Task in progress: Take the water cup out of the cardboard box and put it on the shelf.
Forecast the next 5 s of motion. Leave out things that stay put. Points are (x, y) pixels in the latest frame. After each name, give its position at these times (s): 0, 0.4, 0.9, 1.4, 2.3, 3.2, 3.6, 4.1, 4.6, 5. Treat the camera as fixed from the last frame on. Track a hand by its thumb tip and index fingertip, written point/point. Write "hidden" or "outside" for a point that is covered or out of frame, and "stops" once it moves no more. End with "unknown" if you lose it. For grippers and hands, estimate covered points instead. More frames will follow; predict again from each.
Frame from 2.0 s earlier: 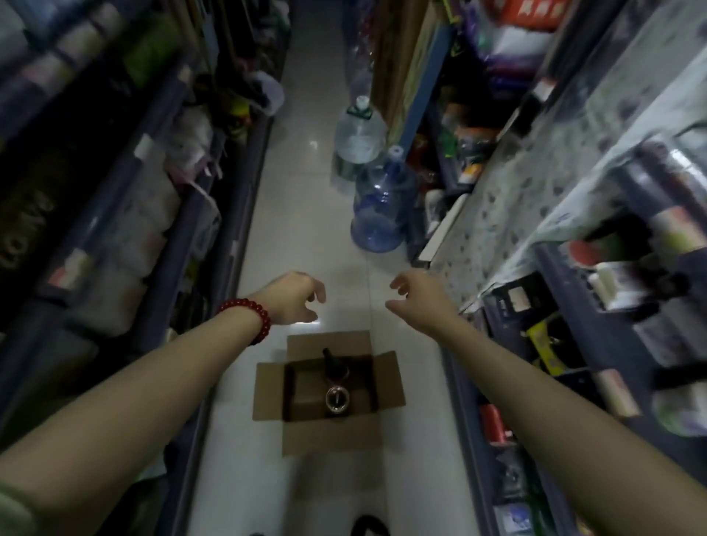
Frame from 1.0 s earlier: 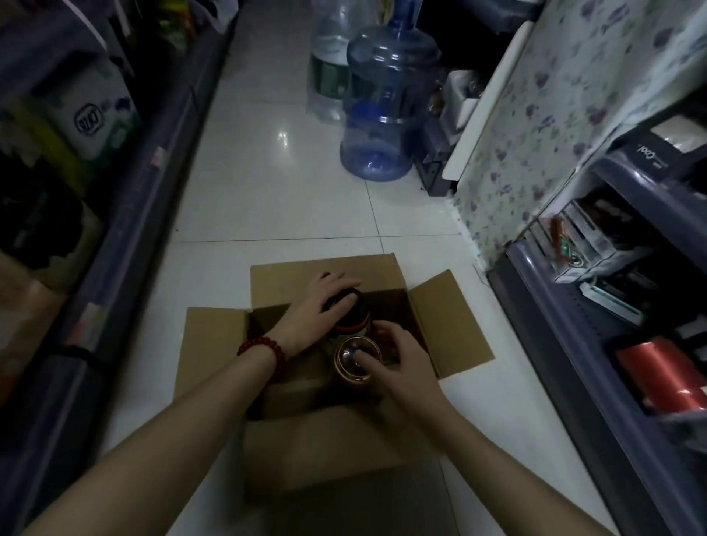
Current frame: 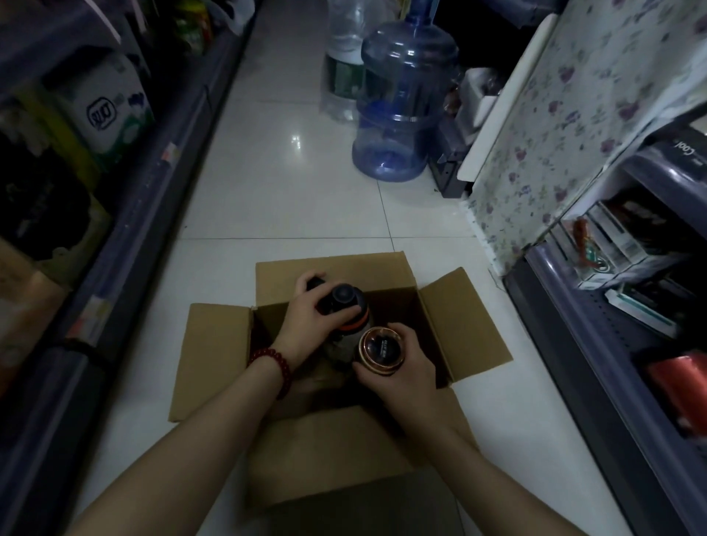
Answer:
clear bottle with black and orange lid: (345, 323) (346, 274) outside hidden hidden hidden hidden hidden hidden hidden
gold thermos: (378, 361) (412, 276) hidden hidden hidden hidden hidden hidden hidden hidden
left hand: (355, 309)/(346, 284) (364, 242)/(350, 214) unknown
right hand: (352, 368)/(381, 325) (382, 277)/(419, 238) unknown

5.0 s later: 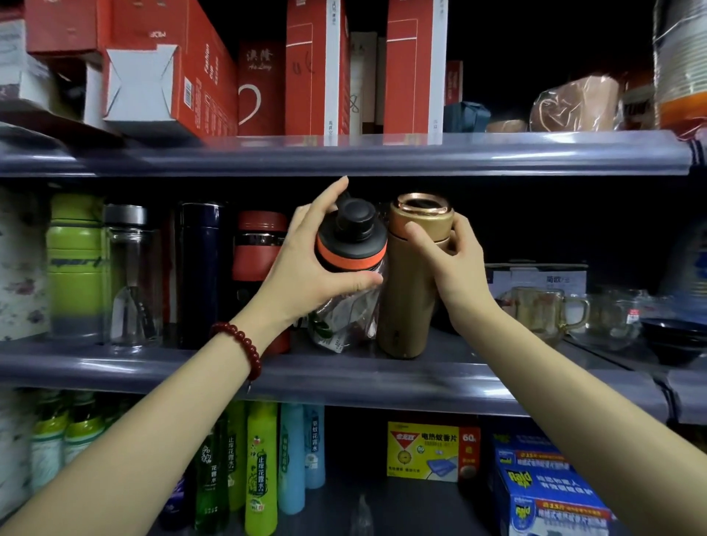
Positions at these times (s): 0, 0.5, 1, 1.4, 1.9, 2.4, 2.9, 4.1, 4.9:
left hand: (380, 279)/(346, 181) (389, 260)/(351, 213) (369, 279)/(335, 205) (348, 257)/(326, 234) (356, 297)/(319, 249) (349, 329)/(313, 272) (350, 333)/(315, 287) (354, 336)/(320, 304) (194, 286)/(161, 261)
right hand: (406, 229)/(421, 217) (428, 229)/(446, 222) (386, 255)/(426, 230) (378, 247)/(399, 244) (375, 280)/(413, 254) (377, 302)/(413, 278) (379, 307)/(414, 278) (379, 313)/(414, 287) (225, 304)/(275, 258)

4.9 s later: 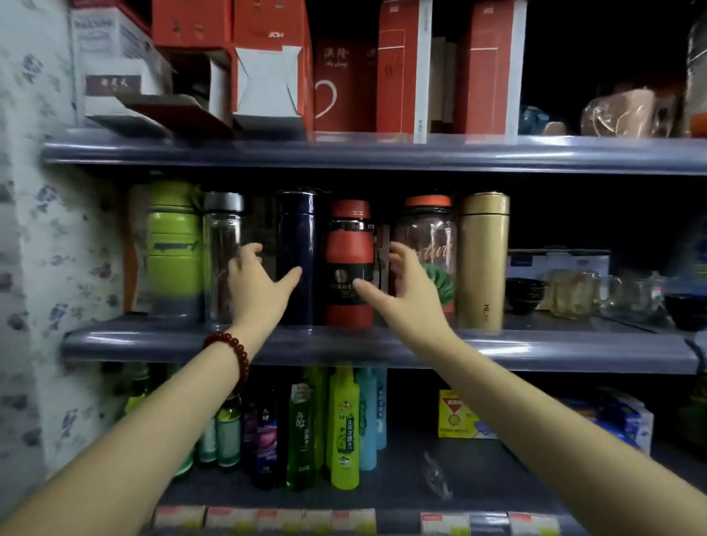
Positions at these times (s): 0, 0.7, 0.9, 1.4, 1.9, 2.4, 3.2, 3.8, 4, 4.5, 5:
left hand: (299, 267)/(262, 244) (316, 293)/(273, 252) (315, 293)/(273, 253) (312, 296)/(280, 253) (310, 300)/(277, 251) (318, 299)/(276, 252) (317, 300)/(281, 264) (183, 268)/(130, 237) (196, 284)/(152, 245) (193, 293)/(166, 256) (187, 294)/(172, 259)
right hand: (355, 281)/(385, 242) (325, 296)/(362, 267) (323, 297)/(362, 266) (324, 298)/(364, 264) (325, 298)/(363, 264) (332, 303)/(355, 269) (334, 304)/(361, 268) (202, 291)/(248, 251) (195, 287)/(258, 257) (198, 294)/(248, 260) (207, 299)/(244, 263)

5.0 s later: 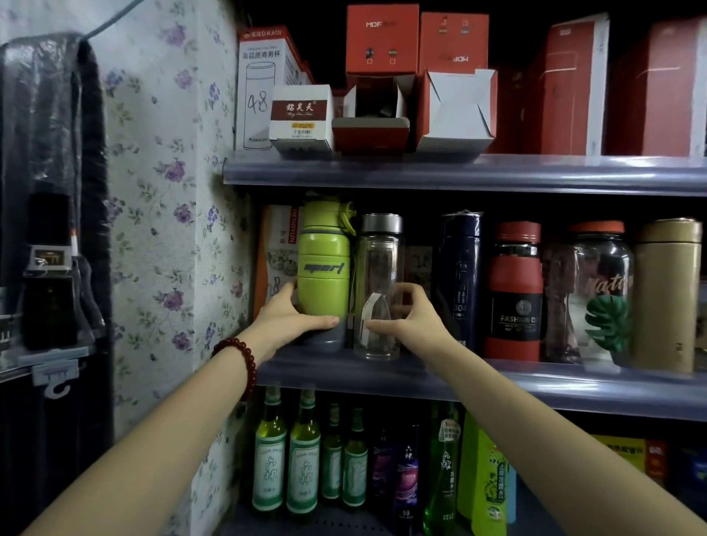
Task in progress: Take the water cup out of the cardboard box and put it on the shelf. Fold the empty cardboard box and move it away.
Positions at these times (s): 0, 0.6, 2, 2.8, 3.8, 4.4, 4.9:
green sport bottle: (324, 274) (325, 273) (340, 274) (352, 275) hidden hidden hidden
clear glass bottle with silver lid: (379, 286) (380, 285) (393, 285) (415, 284) hidden hidden hidden
left hand: (340, 319)/(308, 281) (345, 317)/(308, 279) (348, 332)/(326, 284) (334, 356)/(321, 341) unknown
right hand: (364, 324)/(390, 287) (362, 309)/(392, 287) (381, 322)/(417, 289) (409, 357)/(403, 344) outside outside outside

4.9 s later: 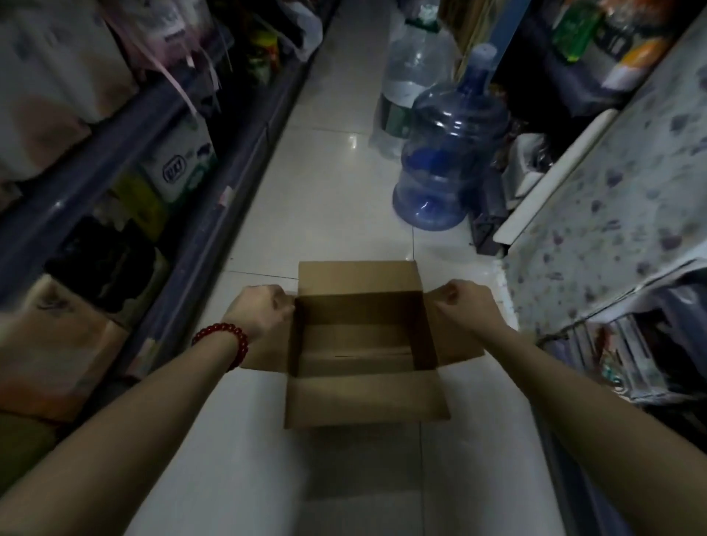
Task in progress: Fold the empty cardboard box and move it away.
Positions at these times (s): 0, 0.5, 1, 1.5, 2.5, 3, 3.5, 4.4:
brown cardboard box: (362, 343) (361, 346) (375, 348) (364, 344) (362, 343) (364, 344) (363, 354) (359, 365)
left hand: (292, 304)/(286, 299) (278, 312)/(256, 300) (348, 323)/(334, 300) (344, 328)/(334, 309) (344, 329)/(334, 311) (350, 331)/(336, 315) (335, 328)/(334, 318) (324, 344)/(320, 327)
right hand: (435, 297)/(440, 304) (445, 318)/(468, 288) (435, 315)/(454, 288) (401, 326)/(397, 303) (382, 301)/(402, 247) (388, 294)/(409, 244) (398, 327)/(405, 301) (366, 417)/(374, 364)

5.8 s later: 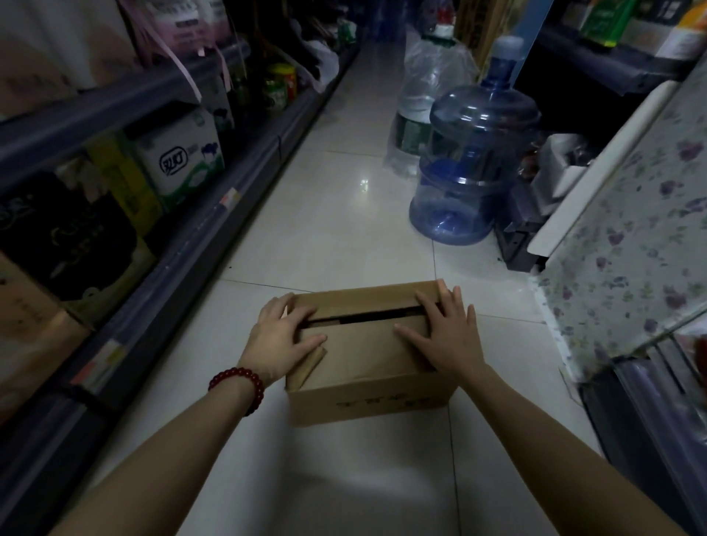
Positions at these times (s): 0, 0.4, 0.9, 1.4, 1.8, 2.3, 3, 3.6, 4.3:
brown cardboard box: (370, 348) (371, 344) (382, 271) hidden hidden outside outside outside (349, 108)
left hand: (324, 332)/(314, 305) (315, 326)/(315, 308) (301, 245)/(306, 227) unknown
right hand: (399, 325)/(417, 290) (409, 329)/(426, 299) (445, 257)/(461, 230) unknown

